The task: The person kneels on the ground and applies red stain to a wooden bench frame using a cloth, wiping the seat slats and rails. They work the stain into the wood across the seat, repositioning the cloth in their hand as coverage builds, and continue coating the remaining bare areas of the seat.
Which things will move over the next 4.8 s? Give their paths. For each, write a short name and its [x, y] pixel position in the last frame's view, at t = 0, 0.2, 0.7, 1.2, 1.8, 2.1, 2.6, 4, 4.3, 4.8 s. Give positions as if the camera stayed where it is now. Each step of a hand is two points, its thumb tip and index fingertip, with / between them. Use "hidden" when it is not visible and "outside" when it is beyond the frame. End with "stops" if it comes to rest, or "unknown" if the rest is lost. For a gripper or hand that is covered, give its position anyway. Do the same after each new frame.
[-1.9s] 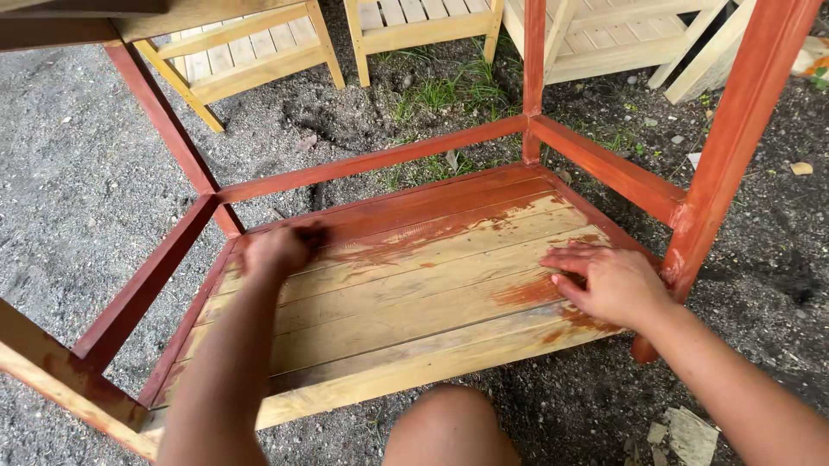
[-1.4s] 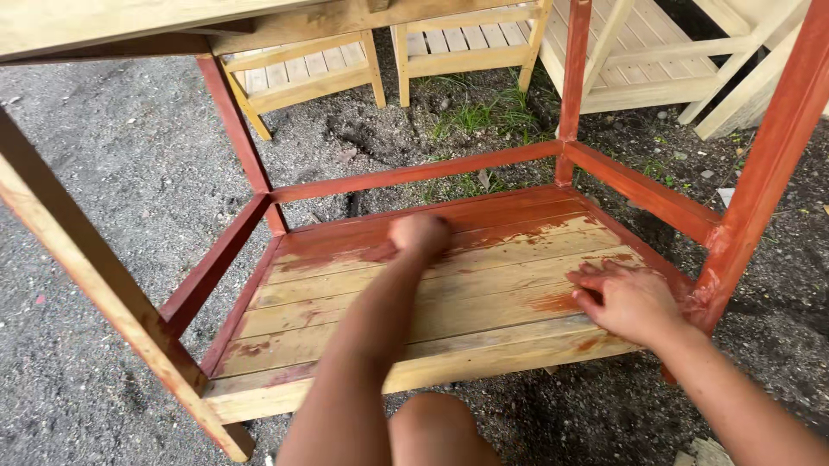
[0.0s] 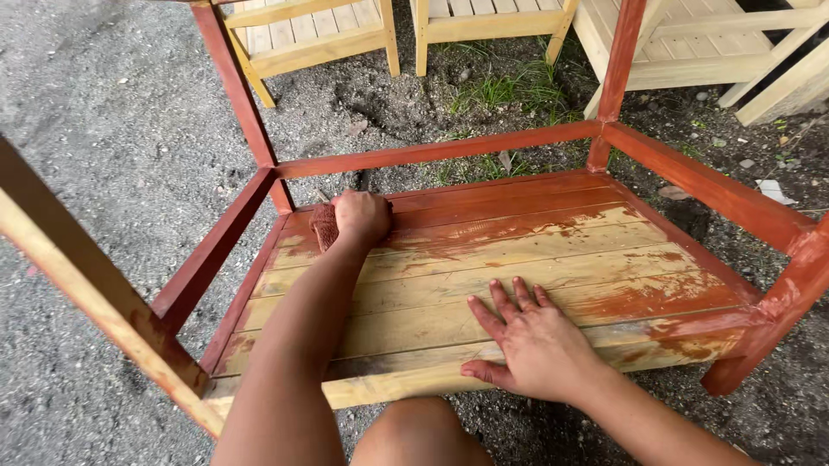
red-stained cloth: [339, 223] [314, 238] [264, 238] [268, 247] [429, 215] [298, 232] [352, 224] [269, 269] [291, 260] [345, 234]
left hand: [382, 209]/[373, 213] [363, 234]/[349, 233] [306, 220]/[300, 216] [301, 213]/[294, 215] [467, 203]/[463, 199] [328, 212]/[320, 215] [386, 198]/[377, 200] [316, 242]/[299, 247] [350, 236]/[334, 243] [401, 219]/[389, 222]
right hand: [466, 370]/[474, 292] [465, 369]/[475, 292] [466, 366]/[474, 288] [465, 367]/[473, 289] [467, 364]/[474, 289] [466, 362]/[473, 288] [528, 344]/[521, 289] [495, 363]/[510, 279] [487, 356]/[502, 275] [480, 364]/[497, 280]

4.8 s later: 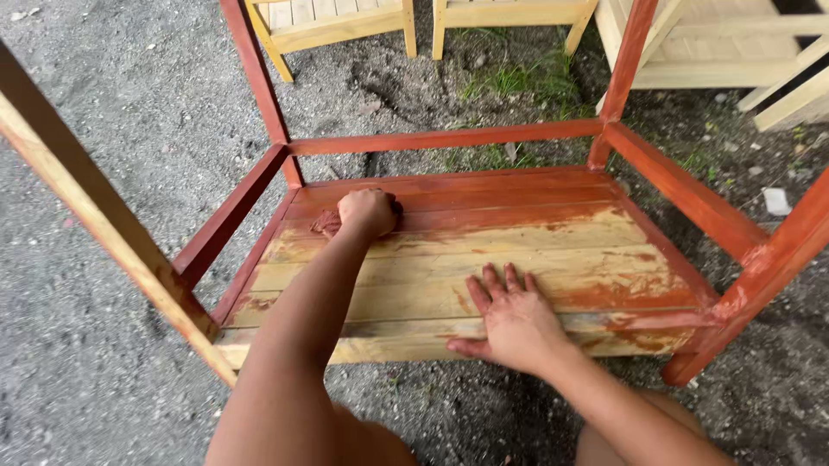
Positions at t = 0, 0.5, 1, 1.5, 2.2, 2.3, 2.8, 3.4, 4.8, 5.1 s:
red-stained cloth: [345, 219] [357, 215] [364, 216] [309, 228] [258, 236] [259, 236] [427, 222] [401, 223] [513, 212] [489, 219]
left hand: [398, 209]/[387, 210] [409, 207]/[400, 208] [415, 204]/[405, 207] [358, 217]/[348, 219] [309, 206]/[297, 209] [304, 205]/[291, 210] [467, 212]/[460, 212] [416, 222]/[410, 221] [554, 208]/[545, 209] [528, 215]/[519, 213]
right hand: [449, 348]/[476, 274] [443, 351]/[469, 274] [447, 350]/[469, 275] [407, 354]/[437, 275] [405, 354]/[431, 275] [413, 353]/[432, 278] [534, 345]/[534, 280] [531, 346]/[530, 282] [573, 336]/[571, 265] [575, 335]/[571, 263]

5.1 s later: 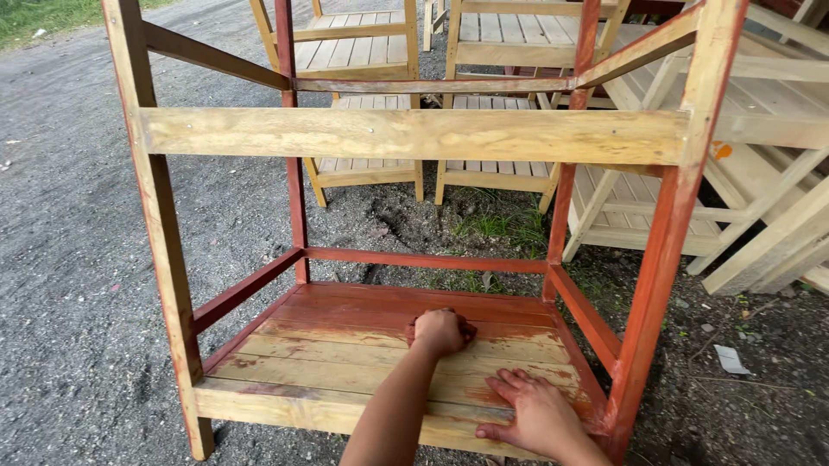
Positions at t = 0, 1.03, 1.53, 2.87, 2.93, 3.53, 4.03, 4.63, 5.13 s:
red-stained cloth: [438, 333] [411, 316] [505, 327] [410, 286] [398, 275] [478, 327] [342, 318] [475, 334] [512, 336]
left hand: [469, 333]/[464, 331] [435, 307]/[429, 304] [495, 285]/[504, 284] [417, 274]/[408, 260] [407, 266]/[394, 252] [487, 329]/[486, 302] [361, 316]/[347, 305] [481, 346]/[481, 322] [512, 354]/[521, 330]
right hand: [478, 436]/[489, 375] [480, 448]/[495, 385] [501, 384]/[544, 349] [510, 390]/[524, 387] [511, 391]/[523, 391] [508, 387]/[518, 391] [506, 389]/[516, 392] [502, 397]/[517, 407] [508, 396]/[519, 404]

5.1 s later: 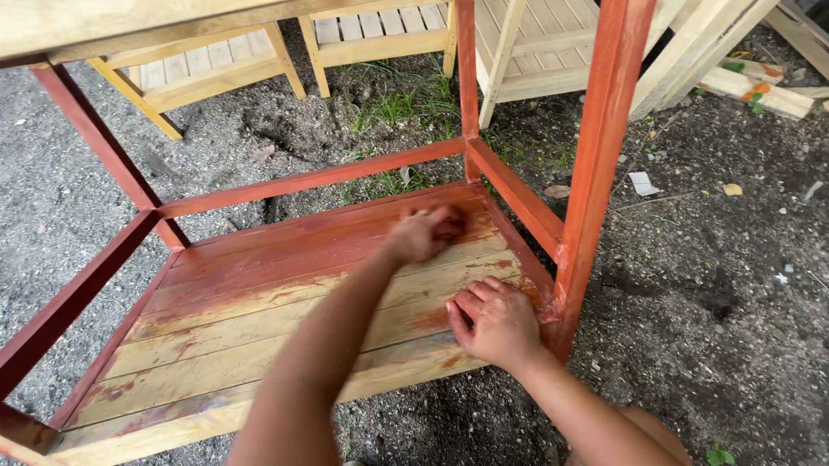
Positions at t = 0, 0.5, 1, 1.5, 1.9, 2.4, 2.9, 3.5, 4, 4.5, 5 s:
red-stained cloth: [442, 227] [491, 222] [466, 227] [366, 238] [487, 211] [296, 256] [140, 296] [406, 253] [173, 310] [262, 283] [314, 278]
left hand: [446, 247]/[450, 217] [492, 238]/[502, 212] [467, 250]/[474, 227] [379, 247]/[373, 221] [510, 219]/[507, 199] [311, 253]/[305, 232] [171, 279]/[166, 265] [431, 264]/[423, 235] [202, 295]/[194, 285] [278, 287]/[281, 272] [330, 282]/[334, 268]
right hand: [451, 304]/[465, 308] [450, 306]/[462, 309] [455, 308]/[466, 310] [460, 302]/[472, 308] [465, 307]/[473, 303] [445, 304]/[458, 308] [366, 331]/[386, 325] [394, 326]/[401, 326] [398, 343]/[402, 338] [380, 316]/[400, 324] [383, 320]/[397, 321]

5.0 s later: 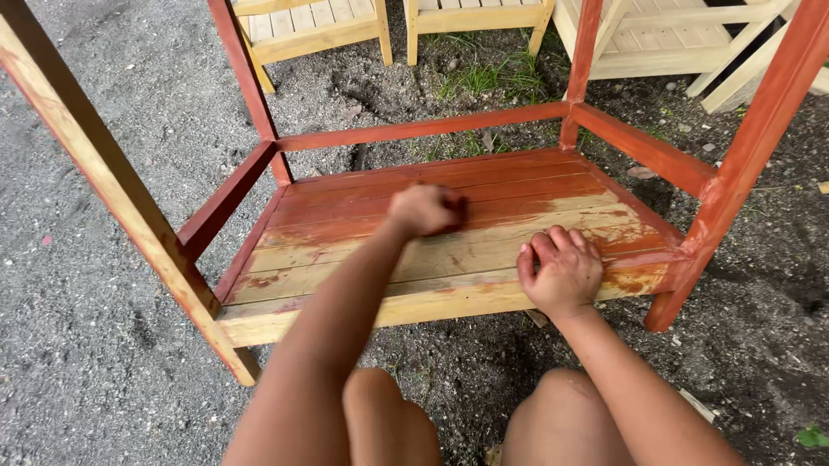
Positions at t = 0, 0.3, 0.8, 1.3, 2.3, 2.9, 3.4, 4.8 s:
red-stained cloth: [443, 210] [344, 223] [472, 199] [431, 204] [428, 210] [258, 233] [432, 200] [248, 250]
left hand: [461, 214]/[460, 205] [351, 229]/[357, 226] [514, 184]/[500, 179] [463, 211]/[464, 206] [464, 201]/[455, 201] [289, 207]/[286, 209] [460, 199]/[455, 186] [280, 220]/[272, 217]
right hand: [526, 245]/[536, 249] [482, 247]/[501, 248] [489, 247]/[501, 251] [494, 249]/[505, 248] [495, 248]/[503, 246] [434, 257]/[453, 254] [441, 256]/[454, 252] [445, 255]/[454, 252]

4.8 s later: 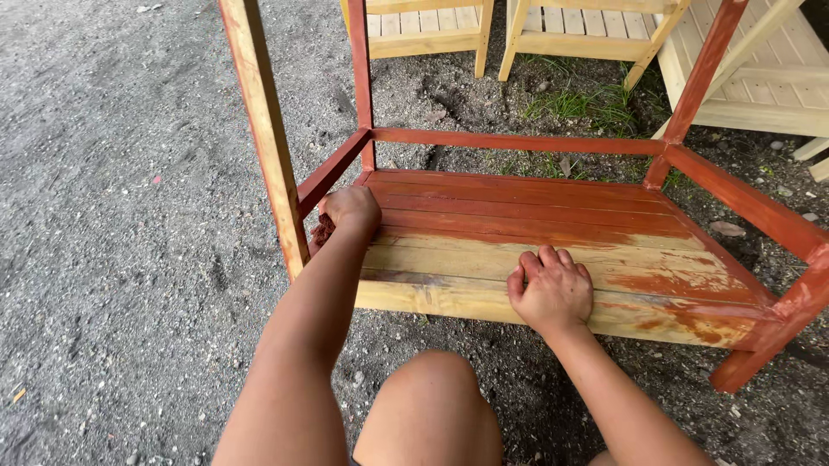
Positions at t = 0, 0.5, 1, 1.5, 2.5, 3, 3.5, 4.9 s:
red-stained cloth: [330, 227] [326, 232] [332, 229] [353, 246] [538, 239] [329, 224] [454, 212] [669, 226]
left hand: [364, 205]/[356, 201] [361, 217]/[357, 218] [368, 200]/[367, 198] [368, 225]/[361, 223] [585, 244]/[583, 234] [353, 192]/[345, 198] [486, 207]/[470, 210] [709, 238]/[696, 232]
right hand: [520, 270]/[529, 269] [523, 270]/[530, 268] [522, 268]/[529, 267] [522, 268]/[531, 265] [632, 279]/[633, 275] [683, 284]/[688, 286] [692, 290]/[689, 290] [695, 302]/[701, 304]

